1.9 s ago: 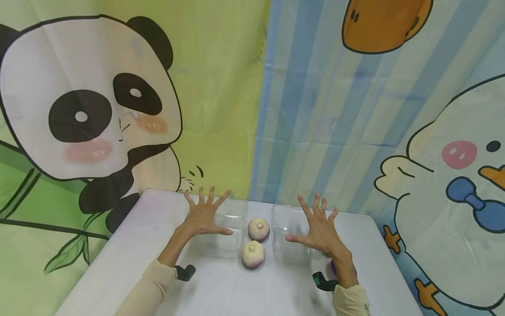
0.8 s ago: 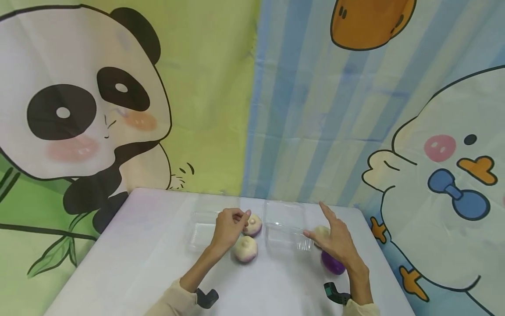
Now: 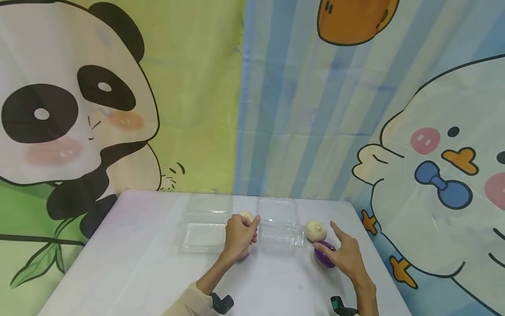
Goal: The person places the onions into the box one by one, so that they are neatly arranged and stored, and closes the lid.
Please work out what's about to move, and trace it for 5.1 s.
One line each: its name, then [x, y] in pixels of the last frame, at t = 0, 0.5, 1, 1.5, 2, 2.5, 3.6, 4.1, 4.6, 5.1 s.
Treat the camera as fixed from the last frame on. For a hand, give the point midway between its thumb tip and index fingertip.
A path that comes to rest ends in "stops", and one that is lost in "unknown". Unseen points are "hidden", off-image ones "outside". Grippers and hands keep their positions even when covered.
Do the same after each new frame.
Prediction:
left hand: [256, 226] [258, 228] [260, 231] [260, 237] [260, 243] [261, 252] [261, 258] stops
right hand: [323, 234] [325, 245] [324, 251] [325, 253] [323, 254] [323, 254] [324, 254] [324, 254] [326, 251] [327, 249]

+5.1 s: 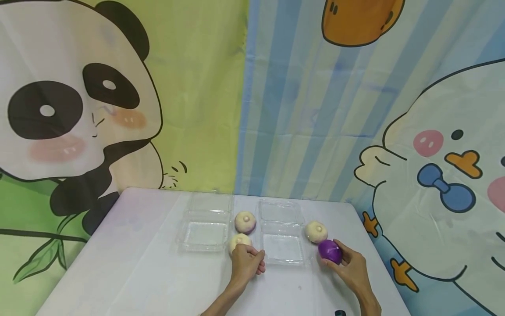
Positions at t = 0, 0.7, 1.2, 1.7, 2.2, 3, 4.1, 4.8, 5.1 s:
purple onion: [330, 252] [330, 252] [329, 250] [328, 249] [327, 248] [322, 246] [315, 243] [308, 241] [306, 241]
right hand: [328, 250] [327, 250] [327, 248] [326, 247] [324, 246] [319, 246] [311, 244] [305, 241] [302, 241]

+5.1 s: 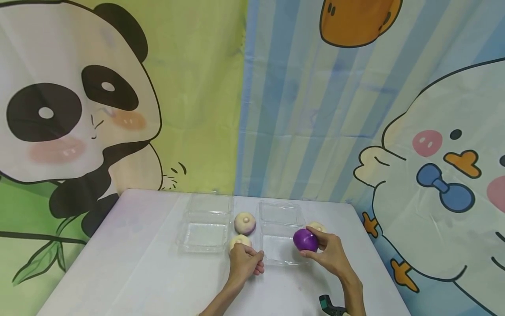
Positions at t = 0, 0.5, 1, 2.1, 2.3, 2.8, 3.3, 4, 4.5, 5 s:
purple onion: [305, 241] [298, 242] [296, 243] [288, 245] [286, 246] [285, 247] [281, 246] [277, 248] stops
right hand: [302, 241] [295, 243] [292, 243] [283, 247] [282, 247] [280, 248] [277, 248] [274, 249] [271, 248] [272, 244]

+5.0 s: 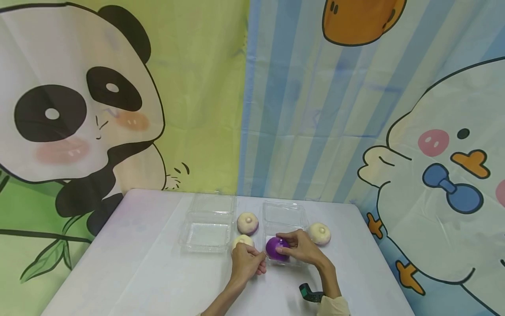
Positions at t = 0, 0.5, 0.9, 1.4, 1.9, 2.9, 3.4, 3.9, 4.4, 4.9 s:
right hand: [275, 244] [274, 245] [274, 246] [274, 246] [276, 245] [284, 243] [284, 242] [286, 240] [290, 240] [295, 237]

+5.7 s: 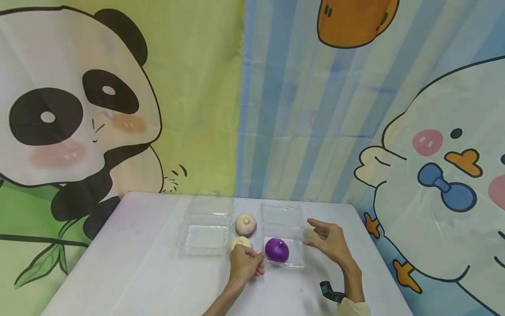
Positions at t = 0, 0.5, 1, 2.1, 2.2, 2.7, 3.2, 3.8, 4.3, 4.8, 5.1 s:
right hand: [305, 232] [311, 231] [320, 231] stops

